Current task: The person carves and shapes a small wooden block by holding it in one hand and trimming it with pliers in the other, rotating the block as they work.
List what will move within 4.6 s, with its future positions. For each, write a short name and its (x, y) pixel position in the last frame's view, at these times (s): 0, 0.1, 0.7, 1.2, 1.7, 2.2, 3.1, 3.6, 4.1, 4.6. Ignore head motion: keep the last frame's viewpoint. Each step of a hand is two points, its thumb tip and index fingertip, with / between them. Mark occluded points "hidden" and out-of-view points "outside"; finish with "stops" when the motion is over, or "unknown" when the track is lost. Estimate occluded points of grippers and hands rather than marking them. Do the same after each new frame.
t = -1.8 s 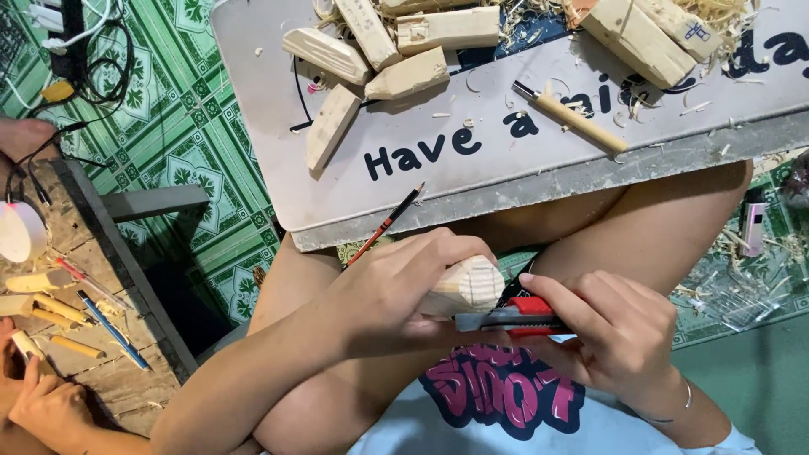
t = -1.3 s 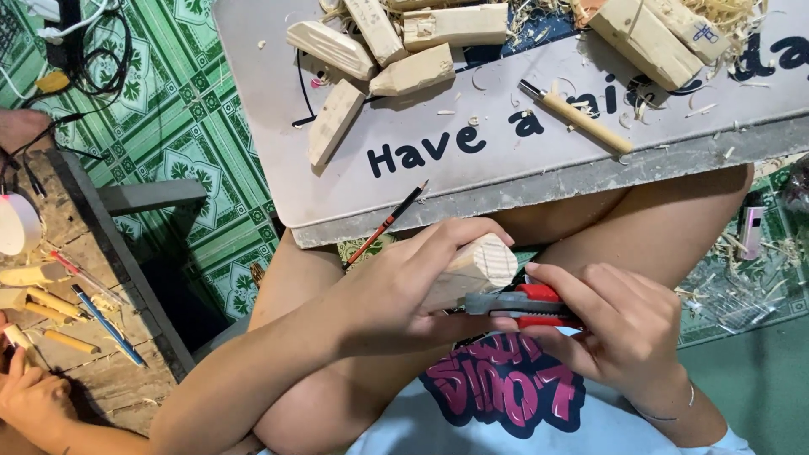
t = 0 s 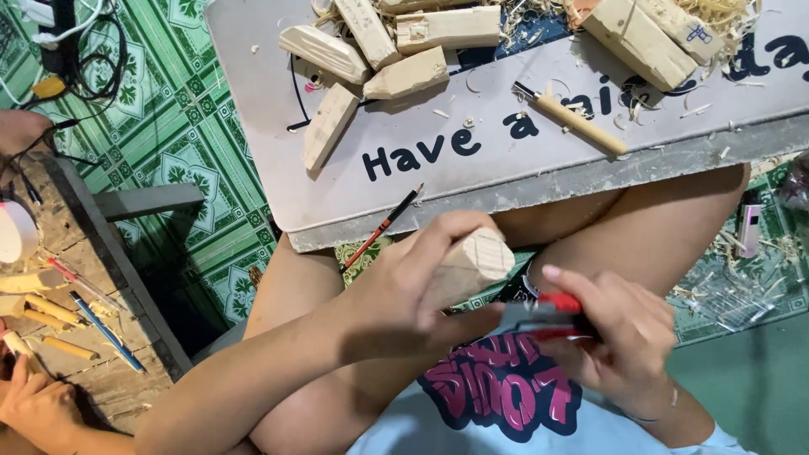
pale wooden block: (470, 267) (467, 267) (470, 267) (473, 263) (477, 277) (474, 257) (482, 272) (479, 261) (486, 261) (490, 275)
red and grey utility knife: (556, 317) (560, 303) (537, 303) (539, 295) (551, 282) (536, 297) (560, 281) (562, 294) (549, 299) (553, 311)
left hand: (488, 319)/(489, 225) (493, 334)/(490, 228) (506, 321)/(496, 228) (507, 305)/(489, 218) (497, 298)/(493, 232) (504, 313)/(492, 217) (533, 343)/(494, 227) (532, 322)/(495, 212) (529, 324)/(505, 212) (514, 337)/(509, 231)
right hand: (531, 326)/(554, 265) (535, 313)/(562, 252) (523, 314)/(539, 254) (526, 301)/(548, 246) (531, 295)/(556, 239) (524, 306)/(533, 249) (539, 296)/(564, 238) (544, 309)/(555, 246) (539, 311)/(548, 250) (550, 323)/(551, 263)

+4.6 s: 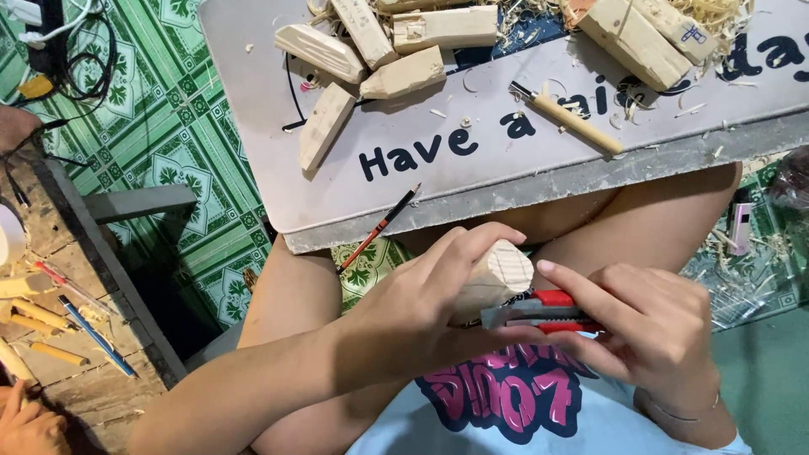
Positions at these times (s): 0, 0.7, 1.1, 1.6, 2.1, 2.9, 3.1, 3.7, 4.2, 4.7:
red and grey utility knife: (554, 312) (554, 309) (548, 301) (549, 300) (550, 307) (542, 296) (542, 292) (563, 307) (549, 312) (547, 303)
left hand: (517, 341)/(512, 234) (528, 336)/(516, 228) (521, 329)/(510, 224) (526, 324)/(513, 230) (525, 338)/(511, 228) (521, 321)/(503, 218) (520, 317)/(503, 221) (540, 344)/(500, 244) (533, 337)/(513, 234) (530, 321)/(504, 237)
right hand: (550, 325)/(551, 264) (548, 320)/(550, 260) (543, 310)/(552, 254) (541, 307)/(558, 250) (544, 313)/(553, 257) (534, 305)/(546, 245) (533, 305)/(548, 242) (525, 317)/(567, 250) (545, 326)/(563, 257) (546, 313)/(566, 250)

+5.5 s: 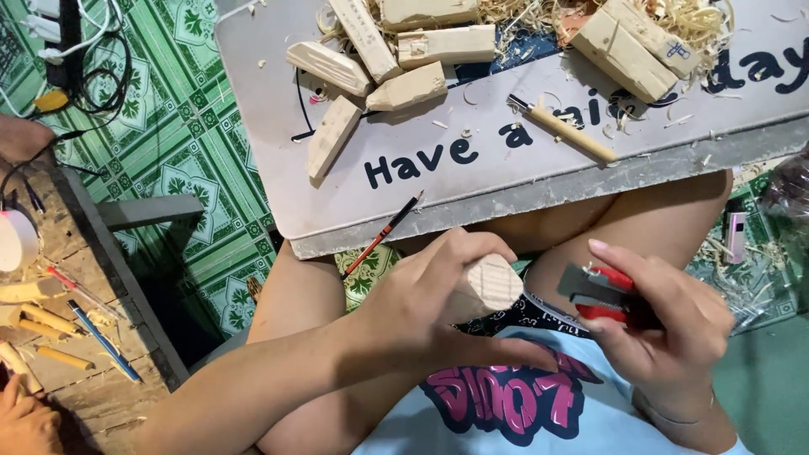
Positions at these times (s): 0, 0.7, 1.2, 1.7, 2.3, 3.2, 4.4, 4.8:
red and grey utility knife: (607, 296) (585, 302) (601, 296) (550, 318) (541, 309) (537, 308) (626, 277) (544, 303)
left hand: (534, 361)/(505, 251) (515, 326)/(499, 258) (515, 323)/(494, 231) (520, 354)/(500, 239) (512, 335)/(489, 231) (518, 341)/(498, 244) (538, 370)/(507, 261) (522, 331)/(505, 242)
right hand: (575, 308)/(601, 243) (551, 321)/(572, 256) (578, 313)/(598, 265) (538, 340)/(546, 279) (534, 320)/(544, 268) (534, 324)/(538, 272) (593, 290)/(621, 239) (541, 316)/(550, 264)

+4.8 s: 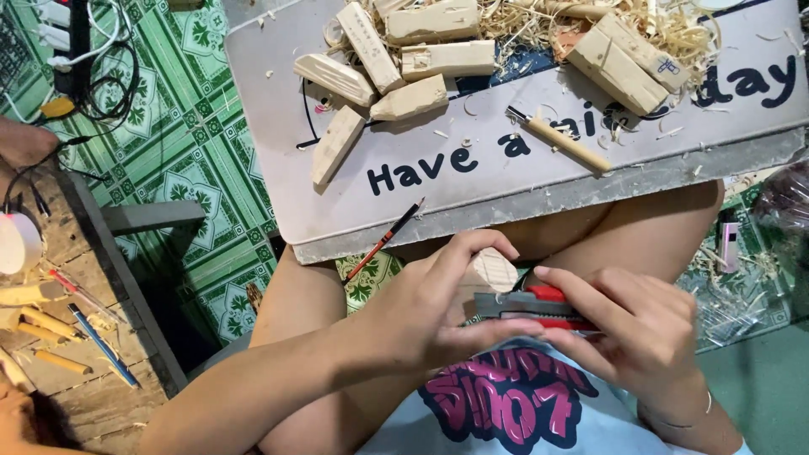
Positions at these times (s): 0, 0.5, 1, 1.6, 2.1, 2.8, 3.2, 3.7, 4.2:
pale wooden block: (483, 281) (483, 280) (480, 284) (480, 282) (482, 289) (492, 297) (491, 282) (492, 279) (485, 278)
red and grey utility knife: (542, 308) (541, 308) (543, 318) (537, 312) (551, 319) (584, 296) (544, 316) (543, 309) (539, 304)
left hand: (521, 336)/(505, 248) (519, 331)/(502, 249) (524, 353)/(501, 249) (520, 336)/(493, 251) (522, 364)/(499, 260) (539, 376)/(509, 263) (522, 343)/(504, 244) (534, 336)/(504, 246) (530, 328)/(496, 244)
right hand: (539, 321)/(549, 270) (534, 322)/(547, 270) (536, 334)/(544, 279) (527, 322)/(545, 276) (539, 336)/(552, 279) (563, 314)/(587, 255) (541, 328)/(550, 279) (537, 318)/(552, 270) (531, 315)/(548, 269)

